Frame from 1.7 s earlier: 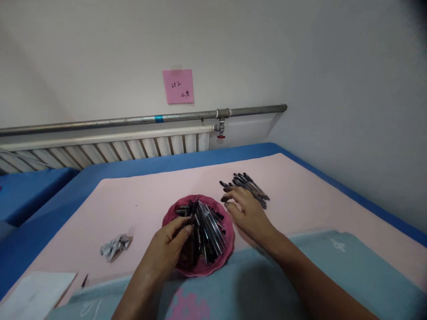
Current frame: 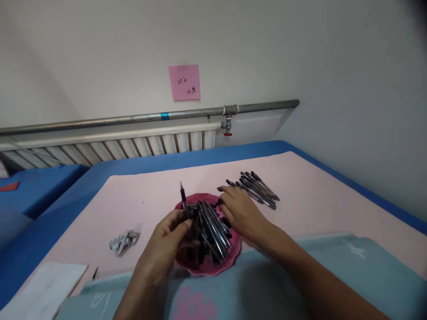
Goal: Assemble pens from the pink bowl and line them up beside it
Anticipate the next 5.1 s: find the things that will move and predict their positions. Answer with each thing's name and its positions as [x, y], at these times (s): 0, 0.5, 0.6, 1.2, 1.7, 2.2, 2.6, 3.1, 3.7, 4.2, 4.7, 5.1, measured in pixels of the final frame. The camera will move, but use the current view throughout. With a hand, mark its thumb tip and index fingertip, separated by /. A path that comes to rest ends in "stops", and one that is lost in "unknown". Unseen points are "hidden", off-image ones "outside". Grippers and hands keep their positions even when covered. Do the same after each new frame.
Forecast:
clear pen with black grip: [187, 214] [182, 210] [183, 210] [183, 209] [186, 211] [186, 211] [187, 211] [188, 212] [205, 201] [202, 203] [200, 204] [191, 217]
left hand: [194, 218]/[196, 213] [191, 212]/[189, 207] [193, 213]/[190, 207] [194, 212]/[190, 206] [196, 212]/[192, 206] [197, 211]/[193, 206] [197, 212]/[195, 208] [198, 213]/[197, 208] [176, 212]/[177, 211] [174, 224]/[176, 219] [174, 223]/[176, 221] [164, 204]/[162, 200]
right hand: [223, 204]/[218, 205] [214, 222]/[207, 221] [214, 222]/[207, 221] [214, 222]/[208, 220] [215, 222]/[209, 219] [211, 223]/[208, 225] [211, 226]/[208, 222] [211, 228]/[208, 227] [217, 214]/[211, 211] [215, 216]/[209, 213] [213, 218]/[208, 214] [209, 229]/[202, 228]

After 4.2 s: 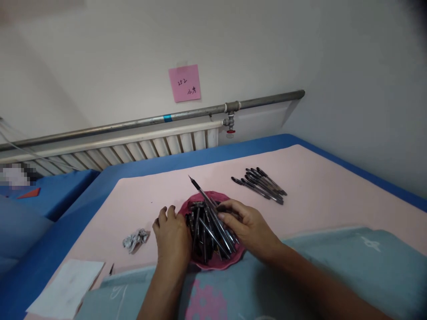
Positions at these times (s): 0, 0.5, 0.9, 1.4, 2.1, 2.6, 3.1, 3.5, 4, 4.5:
clear pen with black grip: [208, 201] [206, 201] [197, 215] [192, 222] [192, 222] [192, 218] [224, 188] [268, 180] hidden hidden
clear and black pen cap: hidden hidden [170, 200] [162, 200] [169, 200] [173, 200] [209, 170] hidden hidden hidden
left hand: [182, 222]/[183, 217] [182, 221]/[184, 219] [171, 203]/[169, 199] [162, 204]/[160, 198] [172, 205]/[168, 199] [178, 205]/[174, 198] [184, 206]/[179, 195] [190, 211]/[188, 200] [156, 248]/[154, 232] outside
right hand: [221, 213]/[215, 210] [219, 215]/[214, 211] [215, 225]/[209, 225] [213, 233]/[206, 233] [210, 237]/[204, 236] [210, 232]/[207, 232] [239, 201]/[234, 200] [279, 188]/[274, 189] [290, 199]/[281, 197] [327, 253]/[310, 244]

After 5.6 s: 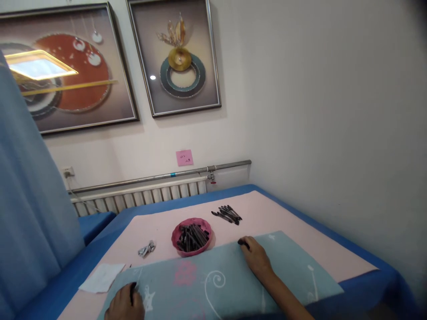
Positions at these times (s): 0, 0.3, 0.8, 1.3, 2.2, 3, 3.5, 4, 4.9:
left hand: [133, 290]/[133, 284] [133, 290]/[134, 284] [133, 290]/[135, 284] [160, 230]/[161, 227] [175, 212]/[175, 212] [174, 213]/[173, 215] [187, 216]/[188, 213] [180, 212]/[181, 213] [175, 211]/[176, 211]
right hand: [244, 243]/[239, 244] [243, 243]/[238, 245] [243, 244]/[238, 245] [239, 242]/[236, 244] [203, 214]/[200, 217] [202, 235]/[199, 234] [195, 220]/[194, 220] [194, 227]/[193, 228] [187, 226]/[185, 228]

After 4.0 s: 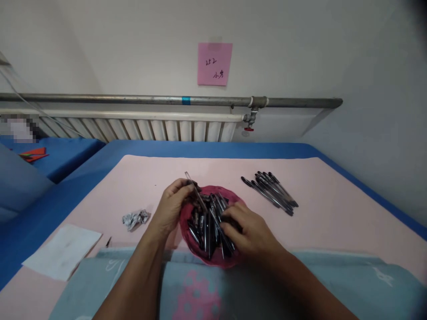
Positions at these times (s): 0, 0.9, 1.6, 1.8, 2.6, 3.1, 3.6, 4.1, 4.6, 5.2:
clear pen barrel: [198, 196] [183, 190] [216, 202] [217, 202] [220, 212] [205, 197] [204, 197] [210, 196] stops
pen refill with black tip: hidden hidden [247, 192] [247, 191] [242, 198] [197, 179] [198, 179] [197, 182] [193, 185] [195, 186]
left hand: [196, 186]/[197, 186] [186, 181]/[187, 181] [214, 207]/[219, 206] [214, 208]/[220, 205] [220, 213]/[224, 210] [202, 189]/[200, 184] [205, 191]/[201, 184] [209, 193]/[204, 188] [207, 191]/[202, 188] [210, 192]/[206, 190]
right hand: [223, 222]/[219, 221] [207, 218]/[203, 219] [260, 185]/[261, 188] [261, 185]/[263, 188] [242, 200]/[237, 203] [248, 208]/[238, 206] [240, 212]/[234, 210] [244, 201]/[237, 202] [237, 206]/[231, 207] [237, 205]/[231, 204]

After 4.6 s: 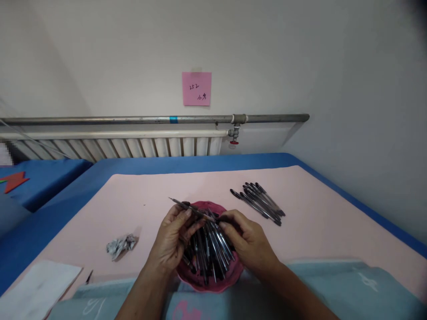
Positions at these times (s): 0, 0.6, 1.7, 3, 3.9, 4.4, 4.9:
clear pen barrel: [197, 211] [198, 213] [199, 217] [203, 223] [215, 234] [214, 235] [207, 231]
pen refill with black tip: [179, 204] [182, 205] [183, 205] [210, 208] [224, 223] [222, 226] [203, 214]
left hand: [194, 209]/[189, 206] [197, 210]/[193, 207] [197, 211]/[193, 208] [208, 218]/[210, 213] [219, 229]/[222, 226] [221, 229]/[223, 229] [214, 224]/[215, 223]
right hand: [224, 222]/[218, 223] [223, 221]/[218, 220] [218, 231]/[215, 229] [240, 207]/[238, 206] [244, 205]/[246, 200] [233, 214]/[236, 209] [222, 224]/[222, 210]

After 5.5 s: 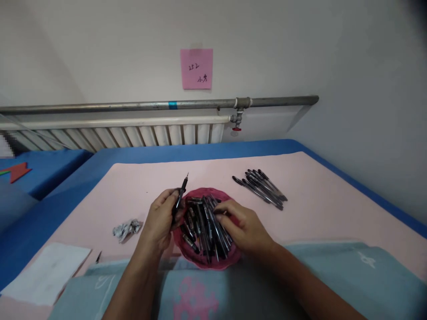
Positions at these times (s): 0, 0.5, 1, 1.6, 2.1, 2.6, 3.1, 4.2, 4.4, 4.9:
clear pen barrel: [177, 204] [179, 199] [183, 198] [187, 199] [188, 200] [194, 203] [209, 212] [212, 216] stops
pen refill with black tip: [183, 186] [186, 185] [189, 186] [193, 187] [194, 188] hidden hidden hidden hidden hidden
left hand: [183, 191]/[183, 196] [182, 191]/[183, 197] [184, 192]/[186, 199] [186, 194]/[189, 200] [187, 193]/[191, 199] [197, 199]/[201, 206] [208, 209]/[212, 215] [214, 212]/[214, 220] stops
right hand: [218, 215]/[212, 215] [204, 234]/[200, 233] [194, 235]/[190, 229] [193, 229]/[190, 220] [194, 231]/[190, 225] [221, 192]/[221, 192] [226, 201]/[226, 196] [225, 200]/[227, 211] [228, 206]/[223, 201] [225, 201]/[226, 208]

